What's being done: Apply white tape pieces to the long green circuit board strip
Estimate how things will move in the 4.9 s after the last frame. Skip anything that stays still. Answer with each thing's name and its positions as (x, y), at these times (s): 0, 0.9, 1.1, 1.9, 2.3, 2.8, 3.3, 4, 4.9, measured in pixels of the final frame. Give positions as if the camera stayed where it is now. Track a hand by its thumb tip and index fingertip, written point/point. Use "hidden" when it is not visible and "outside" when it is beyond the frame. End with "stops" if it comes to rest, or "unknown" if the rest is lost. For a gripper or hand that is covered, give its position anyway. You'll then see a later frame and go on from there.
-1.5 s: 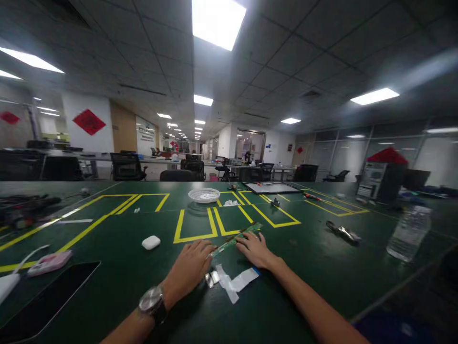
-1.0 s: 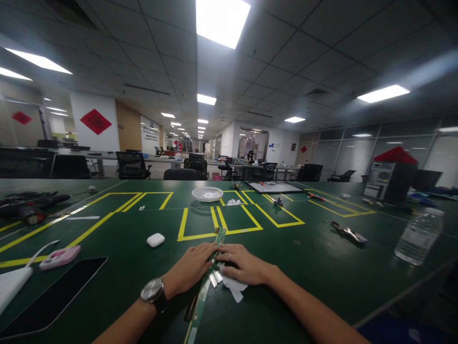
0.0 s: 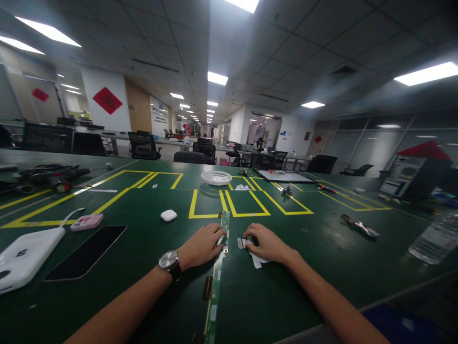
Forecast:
long green circuit board strip: (220, 260) (225, 264) (225, 265) (223, 263) (225, 258) (225, 249) (241, 222) stops
white tape-like ribbon cable with blue end: (256, 257) (253, 266) (252, 266) (254, 263) (255, 263) (272, 242) stops
left hand: (224, 245)/(228, 237) (231, 253)/(233, 242) (231, 254)/(234, 242) (229, 257)/(237, 243) (230, 256)/(237, 242) (223, 233)/(228, 220) (225, 240)/(232, 229) (227, 246)/(234, 237) (228, 245)/(234, 239)
right hand: (247, 245)/(243, 238) (240, 246)/(240, 243) (238, 246)/(239, 242) (238, 246)/(237, 245) (237, 246)/(237, 245) (240, 237)/(233, 236) (264, 218)/(263, 222) (262, 222)/(263, 218) (263, 220)/(262, 218)

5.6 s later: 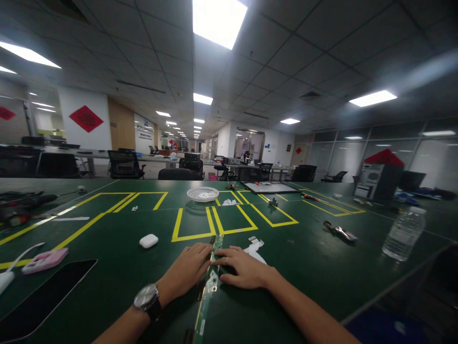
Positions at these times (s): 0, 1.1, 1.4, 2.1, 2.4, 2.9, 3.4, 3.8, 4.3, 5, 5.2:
long green circuit board strip: (211, 280) (211, 288) (210, 290) (210, 290) (209, 291) (209, 289) (210, 285) (215, 272) (229, 239) stops
white tape-like ribbon cable with blue end: (255, 252) (244, 281) (239, 289) (237, 288) (237, 288) (238, 288) (255, 262) stops
left hand: (212, 260)/(217, 253) (215, 270)/(219, 257) (215, 270)/(218, 257) (215, 270)/(219, 258) (215, 270)/(219, 258) (215, 270)/(220, 261) (212, 260)/(218, 248) (203, 246)/(208, 238) (210, 258)/(216, 249) (212, 263)/(216, 259) (212, 264)/(216, 259)
right hand: (222, 280)/(212, 265) (230, 264)/(230, 263) (224, 272)/(224, 269) (221, 274)/(223, 271) (221, 275)/(223, 272) (220, 275)/(222, 273) (222, 266)/(214, 267) (230, 253)/(222, 253) (247, 237)/(248, 238) (246, 241)/(248, 235) (252, 234)/(249, 234)

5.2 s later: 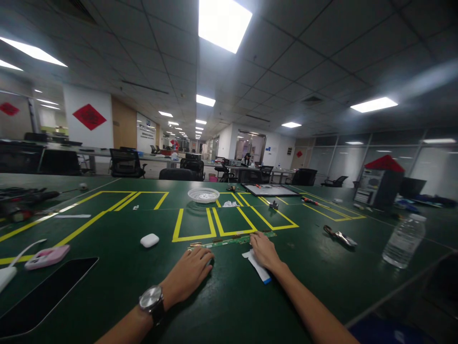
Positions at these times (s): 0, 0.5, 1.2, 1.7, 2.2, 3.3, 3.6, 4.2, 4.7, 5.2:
long green circuit board strip: (230, 241) (230, 240) (217, 279) (219, 283) (218, 286) (219, 283) (218, 282) (217, 272) (230, 246) (233, 242)
white tape-like ribbon cable with blue end: (258, 267) (258, 267) (258, 267) (259, 267) (249, 270) (247, 281) (247, 282) (265, 270) stops
left hand: (212, 265)/(216, 260) (213, 264)/(216, 260) (213, 262)/(219, 256) (220, 276)/(223, 260) (220, 275)/(223, 261) (221, 276)/(226, 263) (220, 276)/(226, 262) (202, 245)/(209, 238) (214, 261)/(220, 250) (215, 263)/(219, 254)
right hand: (252, 236)/(249, 236) (248, 240)/(248, 237) (227, 280)/(218, 268) (251, 247)/(254, 242) (241, 255)/(240, 253) (230, 268)/(229, 266) (230, 268)/(229, 267) (227, 258)/(218, 255) (243, 244)/(246, 237) (251, 234)/(249, 231)

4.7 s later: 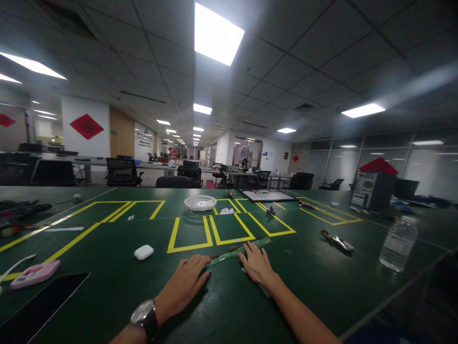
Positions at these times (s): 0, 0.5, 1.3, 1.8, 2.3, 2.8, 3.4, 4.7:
long green circuit board strip: (226, 255) (229, 251) (227, 250) (226, 251) (204, 290) (205, 300) (205, 303) (203, 306)
white tape-like ribbon cable with blue end: (260, 286) (260, 286) (236, 295) (236, 300) (236, 300) (231, 298) (231, 304) (232, 303)
left hand: (209, 272)/(215, 261) (210, 274)/(214, 264) (207, 275)/(214, 264) (206, 268)/(213, 260) (205, 277)/(212, 264) (208, 287)/(213, 272) (209, 289)/(212, 273) (208, 294)/(216, 264)
right hand: (240, 252)/(242, 246) (247, 242)/(246, 239) (233, 284)/(231, 287) (238, 251)/(241, 248) (215, 294)/(204, 286) (227, 288)/(221, 281) (219, 282)/(219, 278) (216, 285)/(219, 283)

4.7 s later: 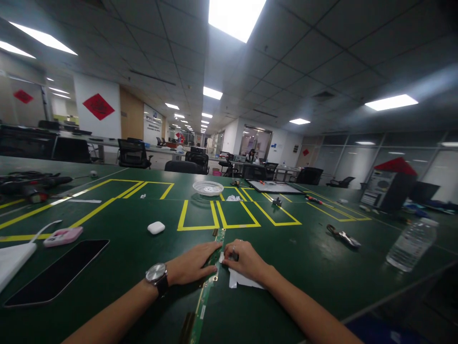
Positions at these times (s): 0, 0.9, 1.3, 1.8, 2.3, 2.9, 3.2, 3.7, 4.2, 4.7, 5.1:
long green circuit board strip: (211, 279) (221, 248) (233, 236) (234, 235) (234, 235) (234, 235) (235, 236) (235, 235) (235, 235) (234, 236) (226, 239)
white tape-like ribbon cable with blue end: (242, 279) (266, 261) (266, 261) (266, 261) (266, 261) (268, 260) (264, 264) (234, 281) (236, 280) stops
left hand: (216, 270)/(224, 245) (206, 238)/(211, 226) (212, 253)/(219, 241) (212, 254)/(218, 245) (211, 252)/(217, 242) (211, 251)/(217, 244) (208, 246)/(216, 240) (207, 244)/(214, 239) (207, 245)/(214, 240) (203, 237)/(209, 235) (204, 238)/(209, 235)
right hand: (224, 263)/(226, 262) (242, 237)/(238, 239) (254, 234)/(255, 233) (261, 230)/(257, 227) (258, 234)/(257, 235) (261, 237)/(262, 242) (252, 244)/(252, 248) (227, 280)/(225, 282) (228, 261)/(222, 257) (242, 242)/(244, 236) (236, 244)/(237, 236)

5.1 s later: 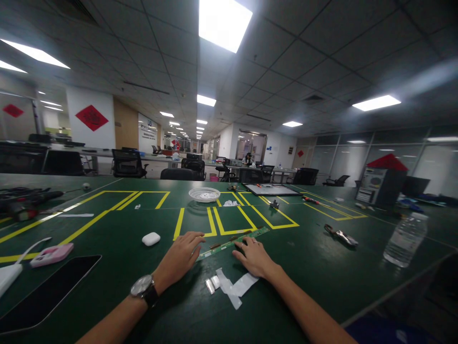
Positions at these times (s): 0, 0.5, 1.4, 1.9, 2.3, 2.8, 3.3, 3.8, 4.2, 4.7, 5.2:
long green circuit board strip: (223, 247) (196, 280) (196, 289) (204, 291) (204, 292) (202, 294) (204, 288) (220, 252) (229, 245) (230, 244) (229, 240)
white tape-like ribbon cable with blue end: (234, 287) (234, 287) (235, 297) (235, 297) (235, 298) (236, 294) (258, 270) (258, 270) (258, 270) (262, 267) (246, 266)
left hand: (200, 247)/(206, 243) (202, 255)/(209, 247) (201, 258)/(207, 248) (210, 262)/(215, 253) (210, 263)/(215, 253) (212, 263)/(219, 252) (208, 256)/(215, 242) (197, 245)/(204, 233) (208, 258)/(217, 250) (209, 261)/(216, 256) (210, 260)/(212, 249)
right hand: (234, 251)/(234, 243) (211, 301)/(196, 285) (218, 285)/(215, 274) (219, 276)/(217, 273) (219, 274)/(217, 273) (216, 277)/(219, 276) (214, 277)/(204, 266) (242, 242)/(240, 241) (248, 240)/(249, 236) (259, 239)/(258, 245) (243, 256)/(237, 258)

